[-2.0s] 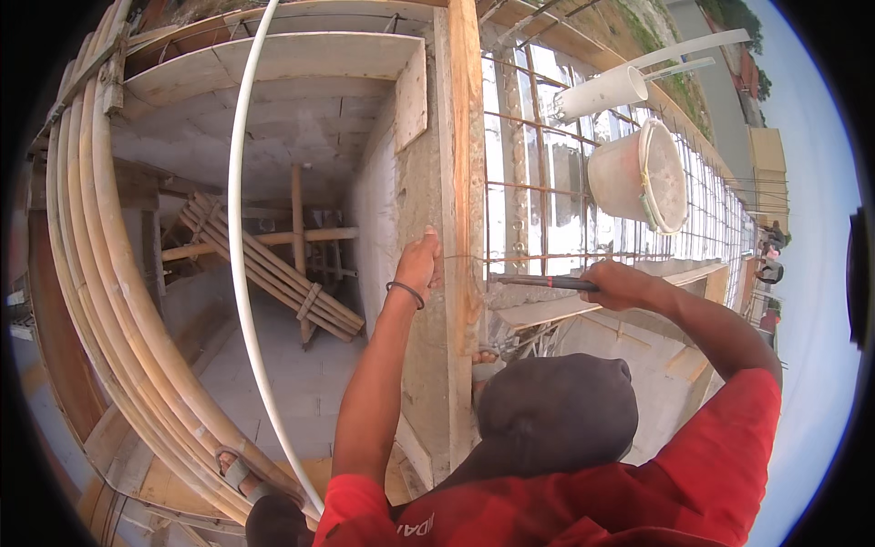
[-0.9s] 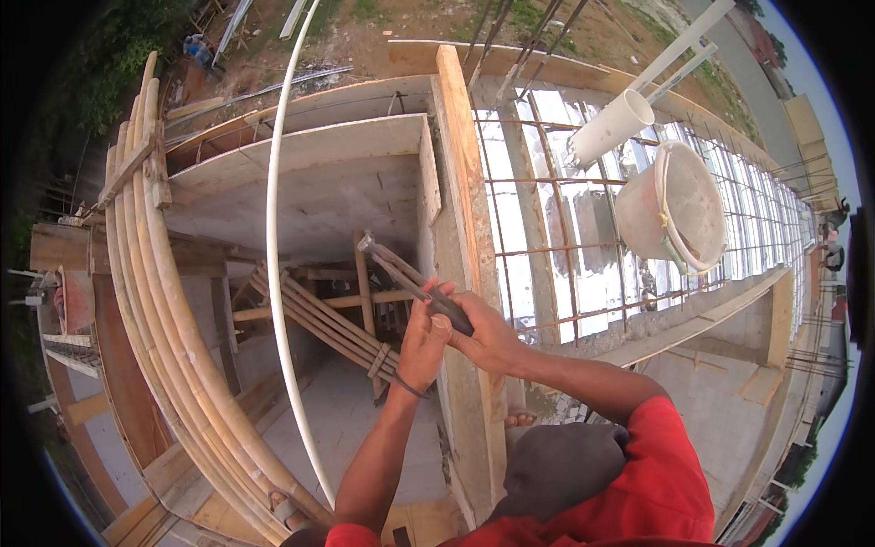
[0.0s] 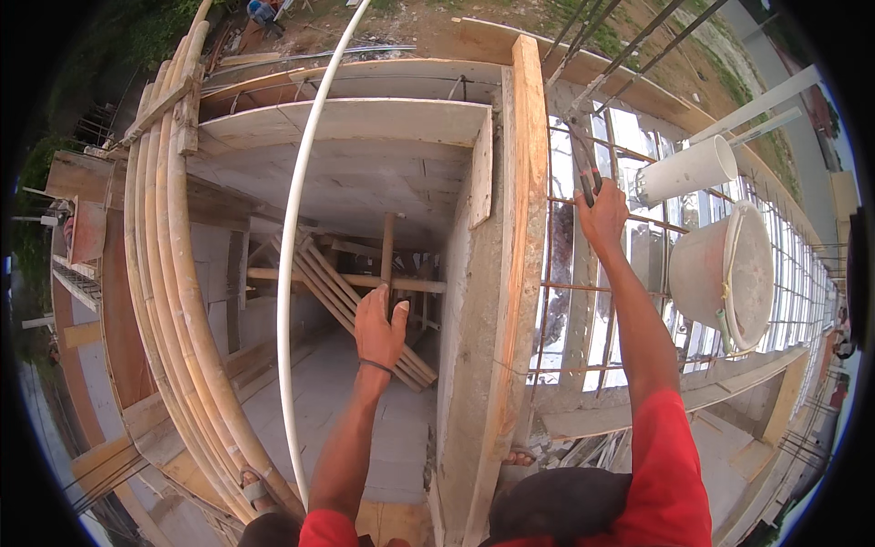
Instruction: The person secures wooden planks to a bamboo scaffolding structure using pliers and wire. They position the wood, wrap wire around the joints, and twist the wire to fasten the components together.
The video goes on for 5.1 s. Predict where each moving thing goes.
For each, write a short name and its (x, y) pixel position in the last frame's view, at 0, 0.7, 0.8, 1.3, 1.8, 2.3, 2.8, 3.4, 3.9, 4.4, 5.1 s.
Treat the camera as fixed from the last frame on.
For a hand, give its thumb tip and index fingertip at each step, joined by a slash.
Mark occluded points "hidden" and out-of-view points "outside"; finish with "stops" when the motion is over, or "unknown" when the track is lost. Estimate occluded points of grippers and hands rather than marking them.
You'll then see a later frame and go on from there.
metal pliers with dark handles: (585, 164) (575, 166) (575, 164) (579, 166) (593, 171) (636, 166) (442, 236) (459, 232) (447, 226) (446, 212) (448, 211)
left hand: (402, 305)/(381, 284) (298, 280)/(286, 283) (300, 281)/(287, 284) (300, 255)/(280, 264) (383, 108)/(376, 87) (386, 123)/(386, 112) (379, 123)/(382, 112) (373, 116)/(375, 104) stops
right hand: (578, 195)/(599, 185) (574, 198)/(596, 183) (573, 196)/(594, 182) (578, 197)/(600, 180) (590, 202)/(607, 178) (614, 199)/(632, 191) (421, 249)/(426, 258) (441, 248)/(451, 251) (431, 245)/(436, 245) (431, 206)/(438, 206) (417, 205)/(432, 208)

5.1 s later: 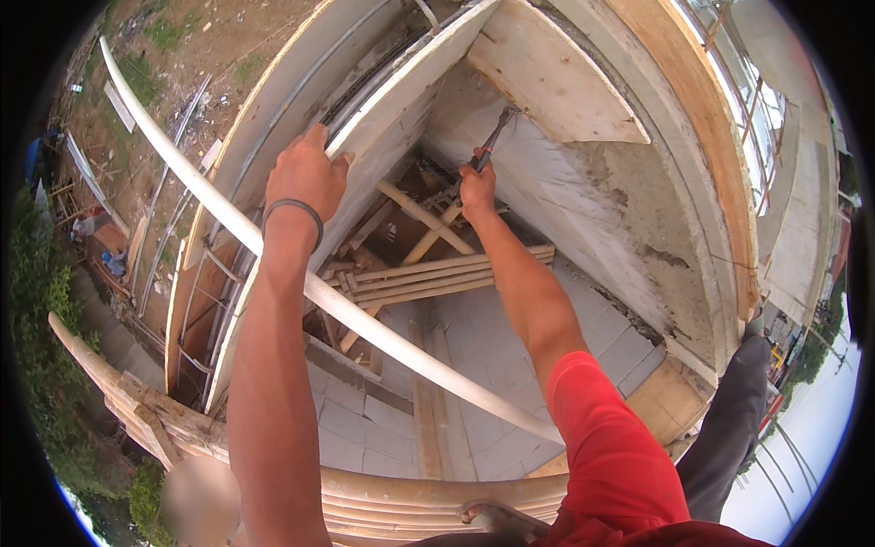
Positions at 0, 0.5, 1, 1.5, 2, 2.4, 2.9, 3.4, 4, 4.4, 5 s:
metal pliers with dark handles: (492, 139) (495, 149) (500, 150) (504, 164) (494, 111) (494, 104) (495, 106) (520, 146) (505, 133) (498, 134) (526, 121)
right hand: (461, 168)/(471, 153) (476, 174)/(481, 159) (490, 169)/(486, 146) (499, 190)/(513, 175) (506, 145)/(512, 119) (500, 136)/(518, 109) (500, 126)/(519, 112) (526, 149)/(537, 130) (528, 144)/(530, 139) (525, 156)/(525, 152) (521, 152)/(524, 152)

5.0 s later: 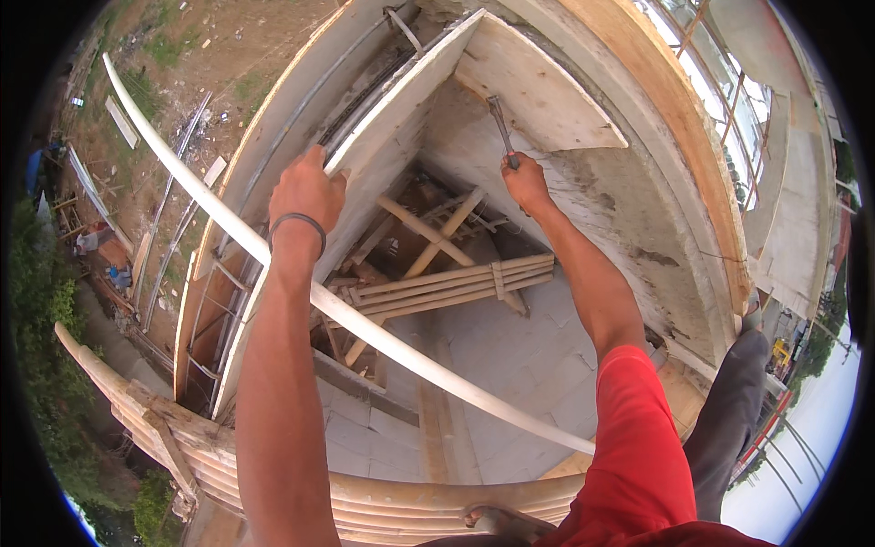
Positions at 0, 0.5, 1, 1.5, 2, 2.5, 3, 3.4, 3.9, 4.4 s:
metal pliers with dark handles: (503, 133) (481, 140) (479, 152) (528, 149) (530, 150) (486, 164) (512, 163) (484, 181) (510, 291) (616, 354)
thin tie wire: hidden hidden hidden (509, 137) (509, 137) (509, 137) (509, 178) (509, 209) (508, 246) hidden
right hand: (501, 164)/(504, 163) (467, 164)/(463, 157) (465, 180)/(471, 172) (524, 176)/(533, 172) (522, 175)/(532, 171) (513, 182)/(518, 173) (518, 186)/(535, 176) (493, 203)/(512, 179) (517, 296)/(512, 285) (654, 341)/(650, 324)

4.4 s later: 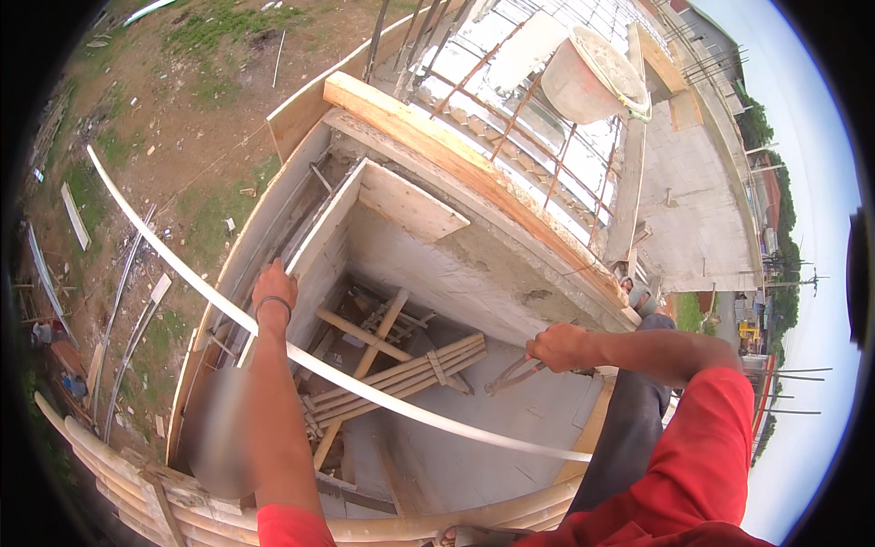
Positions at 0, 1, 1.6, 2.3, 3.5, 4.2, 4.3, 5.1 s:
metal pliers with dark handles: (517, 372) (487, 361) (472, 383) (455, 377) (409, 326) (480, 369) (477, 348) (424, 136)
left hand: (292, 273)/(278, 265) (297, 275)/(282, 269) (291, 276)/(276, 266) (291, 273)/(276, 262) (288, 272)/(273, 258) (293, 277)/(278, 269) (295, 276)/(280, 269) (301, 299)/(295, 285)
right hand: (543, 353)/(537, 343) (497, 365)/(503, 355) (481, 381)/(483, 375) (469, 377)/(470, 371) (420, 340)/(426, 338) (486, 384)/(490, 377) (478, 362)/(485, 354) (438, 148)/(450, 136)

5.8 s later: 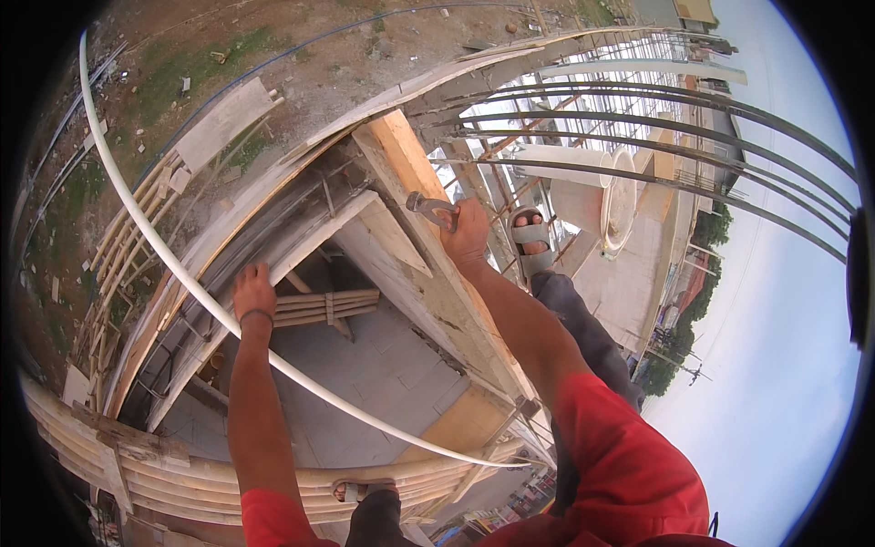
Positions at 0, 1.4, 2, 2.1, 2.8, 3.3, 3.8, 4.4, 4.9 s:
metal pliers with dark handles: (435, 211) (439, 182) (492, 175) (501, 174) stops
thin tie wire: hidden (404, 247) (445, 262) (450, 246) (426, 264) (409, 301) (404, 316) (407, 312) (428, 294)
left hand: (262, 283)/(263, 271) (384, 260)/(381, 255) (426, 287)/(426, 279) (432, 280)/(430, 275) (345, 303)/(367, 284) (315, 387)/(315, 379) (297, 423)/(301, 407) (292, 414)/(306, 404) (386, 306)/(366, 310)
right hand: (445, 217)/(456, 211) (460, 206)/(458, 186) (494, 213)/(486, 178) (494, 229)/(478, 202) (427, 248)/(425, 256) (438, 264)/(451, 270) (437, 260)/(450, 271) (459, 269)/(455, 275) (451, 264)/(447, 260)

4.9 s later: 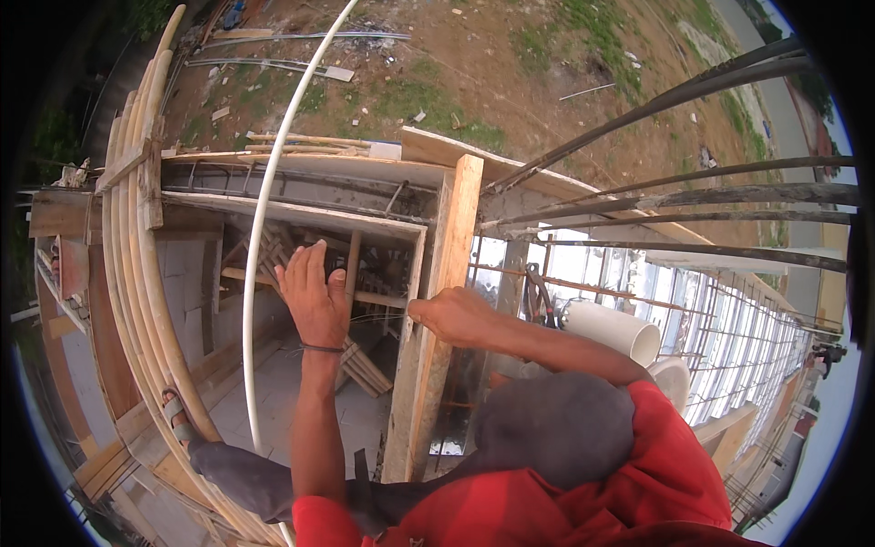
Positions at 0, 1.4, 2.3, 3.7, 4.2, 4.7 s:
thin tie wire: (379, 317) (450, 322) (474, 300) (452, 280) (470, 293) (465, 296)
left hand: (339, 280)/(322, 258) (443, 315)/(425, 322) (451, 286)/(441, 289) (421, 252)/(423, 259) (433, 257)/(435, 263) (436, 268)/(423, 261)
right hand: (420, 314)/(422, 312) (475, 330)/(474, 324) (512, 319)/(500, 324) (476, 301)/(474, 303) (500, 315)/(493, 321) (498, 320)/(490, 322)

